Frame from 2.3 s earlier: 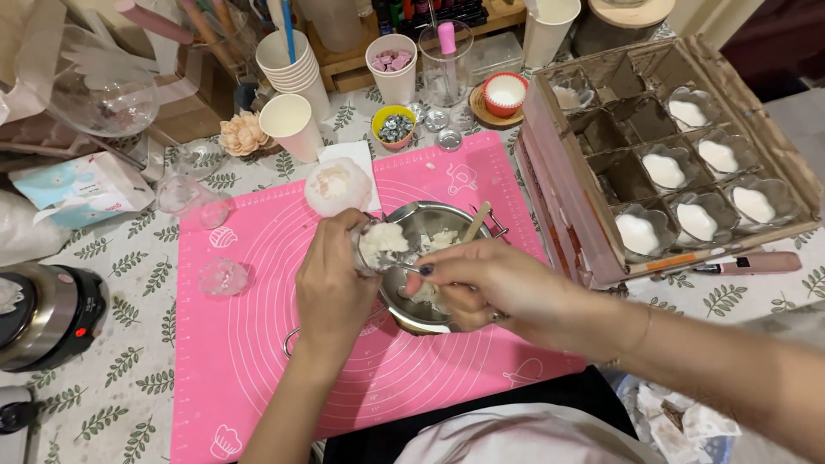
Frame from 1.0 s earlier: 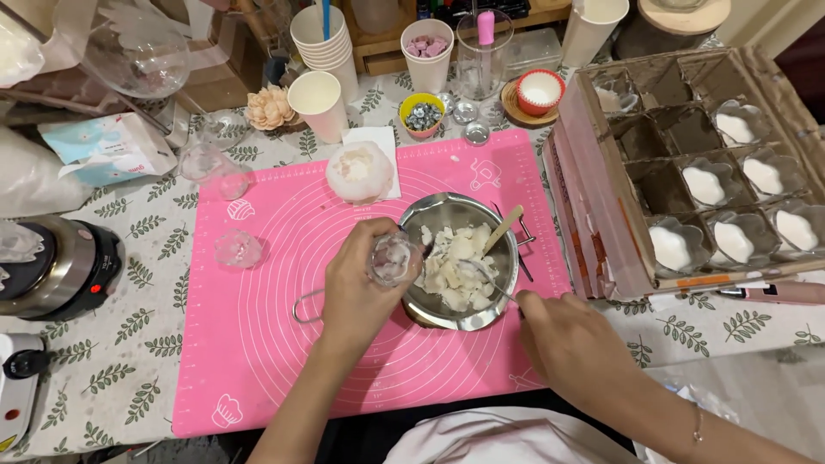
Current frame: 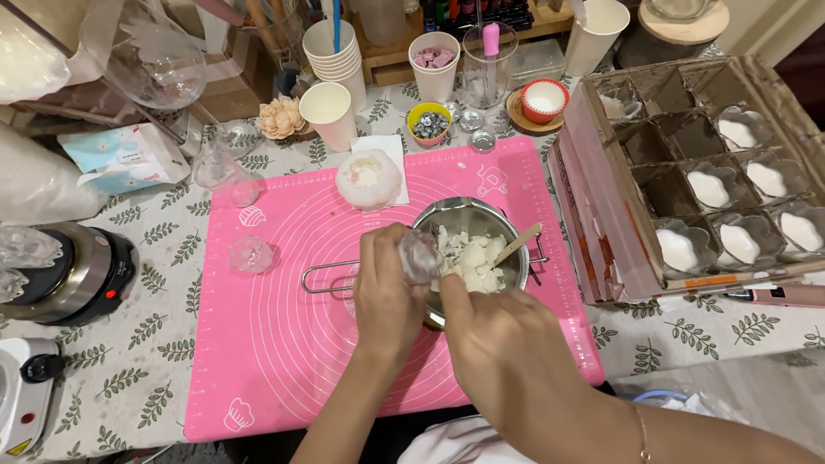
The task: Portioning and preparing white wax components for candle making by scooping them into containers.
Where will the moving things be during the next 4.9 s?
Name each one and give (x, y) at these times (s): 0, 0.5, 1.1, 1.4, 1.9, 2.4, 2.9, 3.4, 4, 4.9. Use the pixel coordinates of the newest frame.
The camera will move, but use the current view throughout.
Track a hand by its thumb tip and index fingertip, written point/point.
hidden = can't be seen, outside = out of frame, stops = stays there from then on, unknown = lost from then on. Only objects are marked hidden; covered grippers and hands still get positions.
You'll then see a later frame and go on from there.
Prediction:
small flower-shaped glass cup: (418, 256) (397, 260) (399, 242) (400, 240) (379, 268) (363, 277) (379, 268) (418, 278) (403, 277) (389, 267)
metal spoon: (472, 269) (443, 276) (451, 264) (460, 259) (487, 291) (484, 256) (531, 288) stops
flat wooden stick: (517, 244) (517, 244) (517, 244) (517, 244) (517, 244) (517, 244) (511, 260) (465, 284) (436, 295) (431, 286)
left hand: (423, 265)/(403, 227) (433, 250)/(397, 232) (426, 252)/(409, 225) (434, 253)/(425, 234) (423, 270)/(399, 245) (411, 279)/(386, 255) (418, 279)/(391, 241) (458, 290)/(435, 255) (445, 269)/(417, 252) (428, 260)/(403, 247)
right hand: (469, 320)/(463, 311) (462, 292)/(455, 281) (468, 281)/(458, 278) (480, 282)/(468, 276) (505, 312)/(507, 295) (518, 249)/(546, 207) (534, 232)/(539, 231) (496, 287)/(498, 269) (463, 310)/(450, 312) (459, 305)/(449, 313)

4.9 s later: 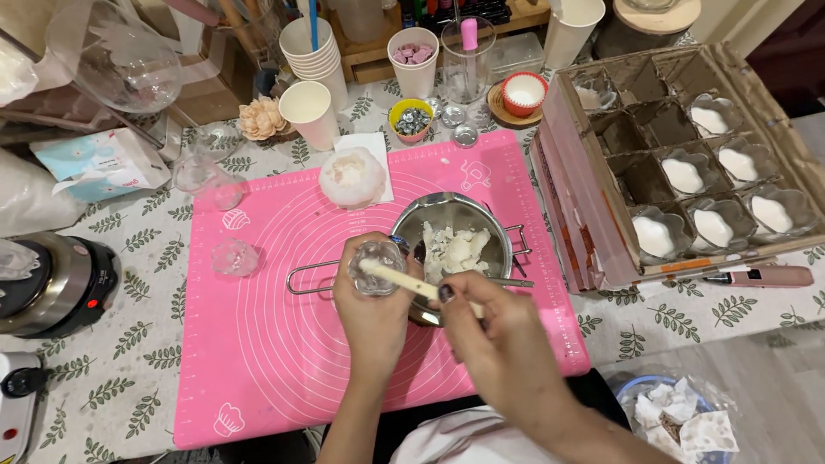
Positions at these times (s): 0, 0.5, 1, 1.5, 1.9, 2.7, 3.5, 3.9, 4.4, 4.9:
small flower-shaped glass cup: (376, 267) (376, 257) (377, 258) (382, 268) (384, 293) (385, 282) (379, 273) (377, 274) (370, 277) (357, 266)
flat wooden stick: (412, 285) (404, 267) (400, 260) (413, 263) (394, 274) (411, 270) (396, 263) (406, 280) (400, 292) (369, 306)
left hand: (415, 259)/(390, 246) (409, 252)/(385, 236) (407, 252)/(381, 235) (406, 286)/(398, 263) (403, 332)/(402, 302) (411, 299)/(405, 260) (407, 268)/(386, 242) (402, 268)/(383, 243) (404, 271)/(376, 248) (378, 240)/(351, 236)
right hand: (445, 302)/(436, 311) (434, 281)/(418, 289) (435, 268)/(420, 282) (459, 279)/(439, 251) (486, 279)/(421, 254) (469, 296)/(449, 261) (457, 300)/(430, 260) (446, 303)/(427, 280) (426, 307)/(418, 326) (389, 326)/(371, 353)

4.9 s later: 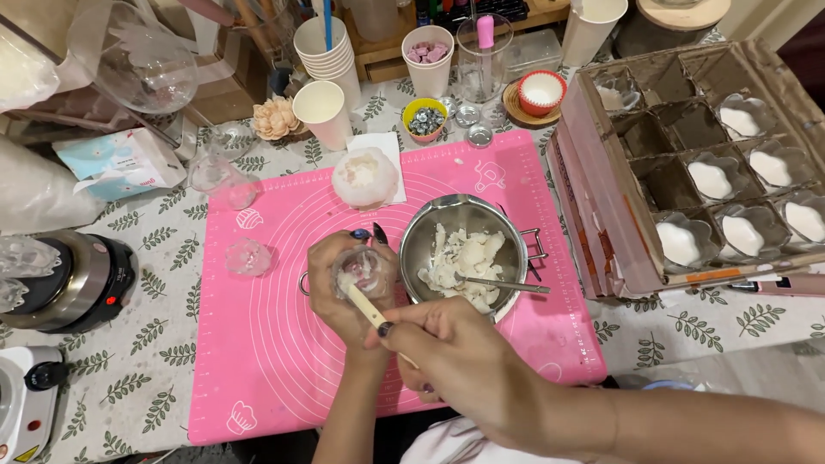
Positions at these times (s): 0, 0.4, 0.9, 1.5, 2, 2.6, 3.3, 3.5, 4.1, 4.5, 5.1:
small flower-shaped glass cup: (360, 273) (349, 262) (348, 255) (377, 261) (378, 248) (204, 359) (245, 310) stops
metal spoon: (503, 284) (503, 284) (503, 284) (503, 284) (503, 284) (503, 284) (503, 284) (503, 284) (469, 330) (466, 322) (453, 348)
flat wooden stick: (371, 313) (364, 302) (389, 272) (405, 262) (405, 273) (509, 266) (502, 268) (502, 268) (521, 260) (512, 265) (492, 277)
left hand: (381, 246)/(354, 243) (374, 231)/(341, 228) (371, 250)/(350, 231) (399, 256)/(382, 234) (397, 242)/(378, 219) (257, 325)/(216, 327) (276, 310)/(170, 323) (275, 354)/(186, 351) (490, 335)/(522, 333) (447, 298)/(483, 288) (452, 357)/(477, 323)
right hand: (391, 334)/(373, 360) (383, 316)/(361, 331) (413, 290)/(408, 291) (444, 288)/(431, 268) (441, 286)/(414, 295) (535, 288)/(531, 267) (534, 277)/(530, 259) (527, 278)/(523, 262) (547, 284)/(530, 259) (553, 281)/(527, 260) (536, 295)/(523, 277)

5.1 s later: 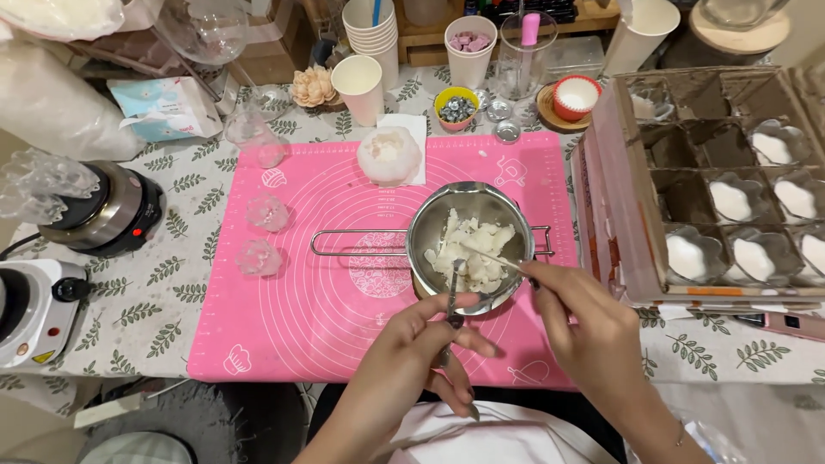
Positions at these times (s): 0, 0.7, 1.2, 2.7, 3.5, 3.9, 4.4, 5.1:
metal spoon: (454, 291) (445, 288) (448, 288) (445, 266) (450, 260) (451, 260) (442, 251) (431, 262)
flat wooden stick: (500, 260) (505, 264) (511, 239) (512, 255) (506, 260) (504, 262) hidden hidden
left hand: (449, 327)/(478, 302) (434, 321)/(463, 319) (435, 339)/(461, 328) (428, 306)/(443, 304) (432, 295)/(429, 279) (430, 284)/(438, 283) (417, 277)/(425, 272) (416, 289)/(432, 293)
right hand: (541, 284)/(531, 265) (525, 291)/(514, 273) (535, 258)/(523, 243) (531, 281)/(526, 261) (525, 313)/(510, 284) (518, 293)/(511, 267) (536, 271)/(525, 248) (512, 296)/(504, 272)

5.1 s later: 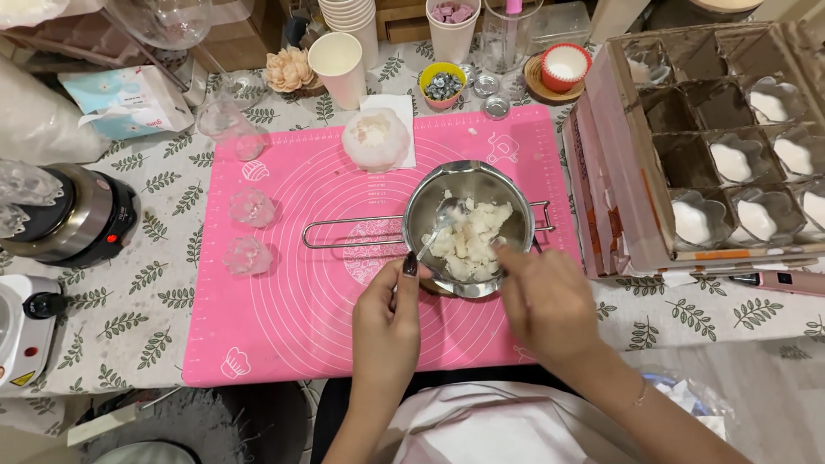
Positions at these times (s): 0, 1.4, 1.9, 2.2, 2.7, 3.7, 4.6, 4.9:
metal spoon: (427, 242) (413, 236) (436, 239) (419, 243) (410, 249) (393, 261) (608, 163) outside
flat wooden stick: hidden (560, 261) (542, 268) (543, 269) (273, 217) (242, 223) stops
left hand: (413, 271)/(429, 275) (396, 267)/(392, 265) (409, 263)/(406, 252) (398, 258)/(388, 263) (417, 260)/(403, 249) (321, 313)/(297, 287) (257, 270)/(172, 253) (556, 256)/(580, 188)
right hand: (512, 272)/(502, 248) (609, 282)/(605, 279) (562, 296)/(573, 279) (569, 313)/(585, 295) (313, 219)/(301, 203) (400, 269)/(391, 257) (662, 186)/(666, 166) outside

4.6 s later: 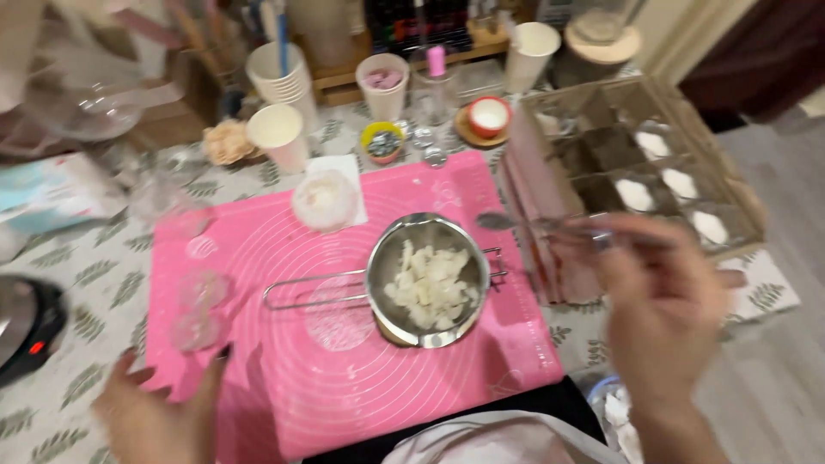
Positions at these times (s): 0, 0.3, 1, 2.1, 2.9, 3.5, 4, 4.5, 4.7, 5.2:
small flower-shaped glass cup: (632, 258) (632, 258) (647, 250) (649, 248) (617, 210) (336, 327) (346, 341) (354, 340) (359, 344) (371, 332)
metal spoon: (548, 226) (785, 206) (800, 225) (786, 227) (778, 203) (460, 265) (385, 352) (384, 351) (393, 338) (426, 294)
left hand: (225, 359)/(127, 358) (518, 321)/(527, 259) (619, 276)/(653, 219) (624, 273)/(633, 204) (590, 223)/(566, 149) (365, 359)/(326, 295) (376, 347)/(336, 307) (381, 331)/(344, 303) (383, 335)/(352, 306) (404, 344)/(379, 297)
right hand: (595, 244)/(595, 225) outside outside outside outside (537, 248)/(504, 245) (452, 365)/(424, 359) (421, 344)/(404, 341) (423, 323)/(406, 321) (449, 271)/(426, 293)

